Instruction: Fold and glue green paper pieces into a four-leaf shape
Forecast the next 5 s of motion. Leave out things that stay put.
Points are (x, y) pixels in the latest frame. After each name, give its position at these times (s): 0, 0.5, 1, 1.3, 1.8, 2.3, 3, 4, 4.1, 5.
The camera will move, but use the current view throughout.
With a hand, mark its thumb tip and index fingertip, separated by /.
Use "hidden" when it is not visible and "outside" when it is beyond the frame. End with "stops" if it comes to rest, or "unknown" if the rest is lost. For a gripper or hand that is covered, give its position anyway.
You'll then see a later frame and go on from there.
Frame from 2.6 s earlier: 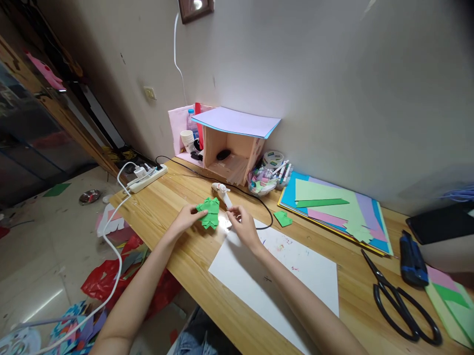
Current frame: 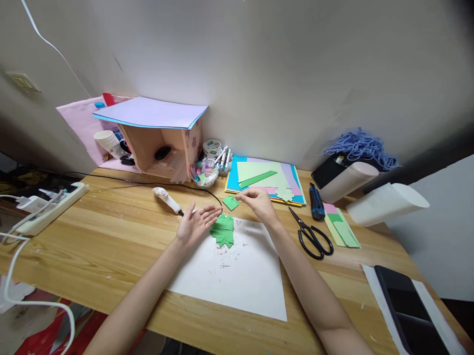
folded green paper heart: (231, 202) (231, 202) (231, 202) (231, 202) (231, 202) (231, 202) (231, 202) (231, 202) (230, 201) (242, 210)
left hand: (197, 202)/(215, 206) (209, 209)/(223, 215) (201, 206)/(208, 211) (215, 219)/(215, 216) (216, 220)/(216, 217) (215, 220)/(216, 218) (222, 235)/(223, 217) (227, 239)/(227, 218) (227, 238)/(227, 218) (221, 230)/(221, 220)
right hand: (235, 196)/(236, 200) (219, 214)/(222, 218) (203, 166)/(204, 165) (208, 170)/(206, 166) (213, 171)/(201, 158) (213, 177)/(212, 175) (223, 180)/(222, 181) (235, 203)/(238, 199) (232, 204)/(237, 197) (237, 221)/(241, 225)

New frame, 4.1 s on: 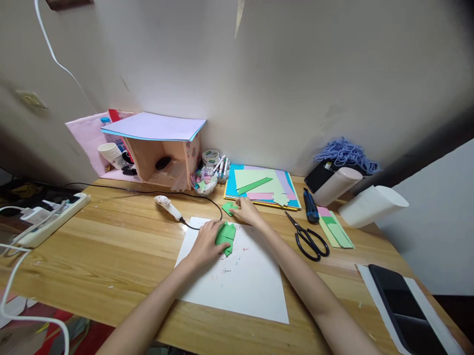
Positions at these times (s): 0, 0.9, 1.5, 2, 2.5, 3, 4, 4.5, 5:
green paper clover: (225, 237) (224, 236) (223, 221) (215, 225) (212, 226) (214, 226) (216, 227) (221, 228) (223, 229)
folded green paper heart: (229, 207) (241, 213) (241, 213) (241, 213) (242, 213) (234, 229) (226, 227) (230, 227) (232, 227)
left hand: (227, 243)/(227, 223) (222, 235)/(221, 226) (209, 214)/(221, 220) (215, 221)/(216, 222) (212, 222)/(212, 219) (212, 222)/(213, 221) (213, 219)/(216, 222) (218, 222)/(218, 230) (220, 223)/(221, 229)
right hand: (231, 210)/(235, 203) (237, 226)/(241, 230) (235, 227)/(232, 228) (239, 220)/(234, 218) (242, 218)/(244, 214) (240, 224)/(230, 225) (225, 224)/(229, 217) (227, 220)/(231, 215) (228, 219)/(230, 215)

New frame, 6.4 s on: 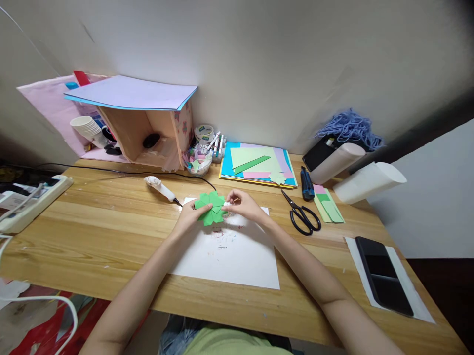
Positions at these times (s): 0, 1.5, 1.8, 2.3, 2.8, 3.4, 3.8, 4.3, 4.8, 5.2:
green paper clover: (210, 208) (210, 205) (208, 204) (206, 204) (208, 206) (212, 203) (211, 202) (213, 201) stops
left hand: (213, 205)/(212, 203) (214, 207)/(208, 197) (215, 208)/(205, 196) (213, 206)/(205, 196) (216, 209)/(207, 197) stops

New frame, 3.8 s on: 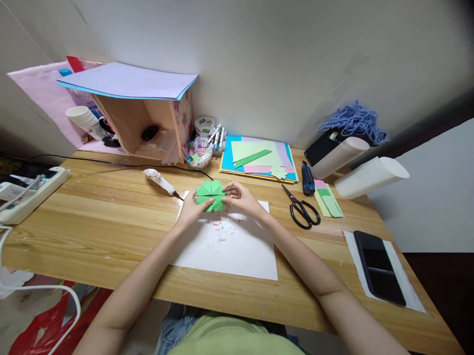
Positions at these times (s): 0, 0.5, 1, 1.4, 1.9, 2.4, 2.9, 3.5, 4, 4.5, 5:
green paper clover: (211, 195) (213, 194) (212, 192) (213, 191) (214, 196) (213, 201) (156, 211) (139, 228) (146, 224) stops
white hot glue gun: (159, 179) (159, 179) (159, 179) (159, 179) (159, 179) (159, 179) (159, 179) (157, 184) (164, 182) (173, 203) (171, 205)
left hand: (214, 200)/(209, 191) (215, 199)/(209, 189) (216, 204)/(208, 191) (216, 203)/(210, 190) (217, 202)/(212, 192) (214, 200)/(211, 205) (158, 215)/(159, 209) (137, 244)/(142, 226) (146, 226)/(148, 229) (148, 224)/(150, 223) (142, 222)/(146, 221)
right hand: (222, 200)/(225, 193) (225, 196)/(229, 188) (221, 201)/(223, 201) (220, 200)/(225, 201) (221, 197)/(219, 197) (220, 200)/(219, 201) (201, 213)/(198, 211) (163, 197)/(170, 184) (165, 196)/(166, 196) (175, 216)/(174, 215) (173, 215)/(175, 220)

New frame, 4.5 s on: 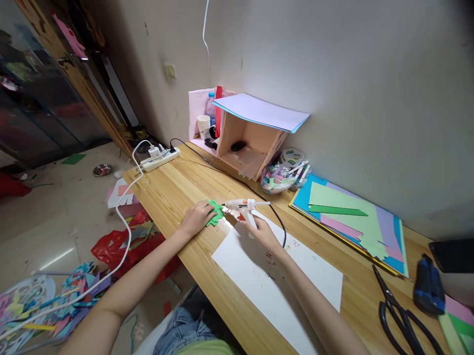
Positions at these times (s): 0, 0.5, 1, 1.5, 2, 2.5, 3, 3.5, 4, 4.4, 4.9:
white hot glue gun: (244, 208) (242, 208) (238, 208) (238, 208) (238, 208) (238, 208) (240, 208) (248, 202) (250, 197) (243, 184) (233, 183)
left hand: (216, 213)/(215, 213) (213, 208)/(213, 210) (212, 208)/(213, 210) (213, 208)/(213, 209) (213, 208)/(214, 209) (214, 208)/(213, 210) (216, 208)/(214, 209) (216, 209)/(213, 208) (215, 208)/(213, 209) (216, 208)/(212, 209) (208, 215)/(205, 201)
right hand: (242, 220)/(238, 218) (241, 218)/(237, 223) (237, 216)/(236, 224) (238, 216)/(235, 224) (237, 216)/(234, 223) (237, 217)/(234, 224) (240, 214)/(234, 223) (249, 207)/(240, 215) (248, 203)/(240, 210) (239, 190)/(238, 197) (230, 190)/(232, 189)

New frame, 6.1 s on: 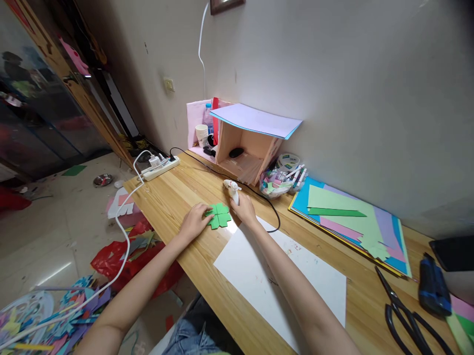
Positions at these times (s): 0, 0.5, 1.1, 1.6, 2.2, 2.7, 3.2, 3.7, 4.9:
white hot glue gun: (233, 190) (246, 193) (241, 206) (235, 211) (234, 211) (232, 207) (233, 206) (239, 206) (244, 205)
left hand: (213, 216)/(213, 212) (215, 214)/(215, 217) (212, 211)/(213, 215) (212, 211)/(212, 214) (212, 212)/(213, 214) (212, 212)/(213, 215) (213, 213)/(214, 214) (216, 213)/(213, 214) (220, 209)/(219, 211)
right hand: (233, 200)/(233, 199) (244, 208)/(242, 206) (242, 220)/(240, 227) (235, 223)/(236, 229) (234, 224)/(236, 229) (233, 220)/(237, 227) (231, 216)/(234, 225) (238, 218)/(237, 223) (242, 217)/(242, 222)

